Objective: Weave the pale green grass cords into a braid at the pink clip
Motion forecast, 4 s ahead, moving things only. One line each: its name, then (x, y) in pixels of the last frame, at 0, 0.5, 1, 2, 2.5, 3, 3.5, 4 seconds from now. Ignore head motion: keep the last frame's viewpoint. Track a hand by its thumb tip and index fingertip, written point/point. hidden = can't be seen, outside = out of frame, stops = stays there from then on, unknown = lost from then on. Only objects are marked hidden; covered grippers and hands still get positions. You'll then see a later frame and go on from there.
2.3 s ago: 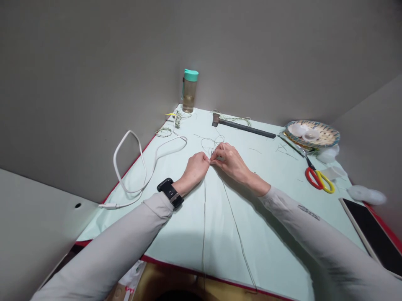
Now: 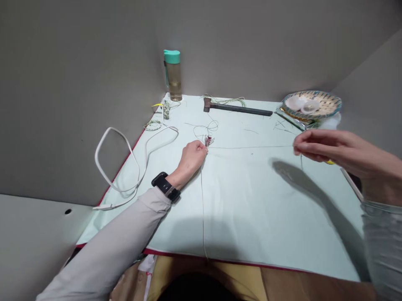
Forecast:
pale green grass cord: (258, 147) (264, 161) (265, 159) (264, 159) (257, 165) (265, 161) (263, 160) (273, 160)
left hand: (205, 151)/(206, 153) (206, 151)/(206, 152) (208, 151)/(208, 153) (205, 154)/(211, 154) (209, 154)/(210, 159) (207, 155)/(208, 162) (203, 155)/(208, 158) (202, 154)/(207, 157)
right hand: (292, 145)/(297, 149) (210, 148)/(207, 150) (214, 150)/(213, 153) (215, 145)/(214, 147) (213, 165)/(209, 167) (205, 141)/(203, 145) (211, 150)/(206, 153) (207, 148)/(209, 152)

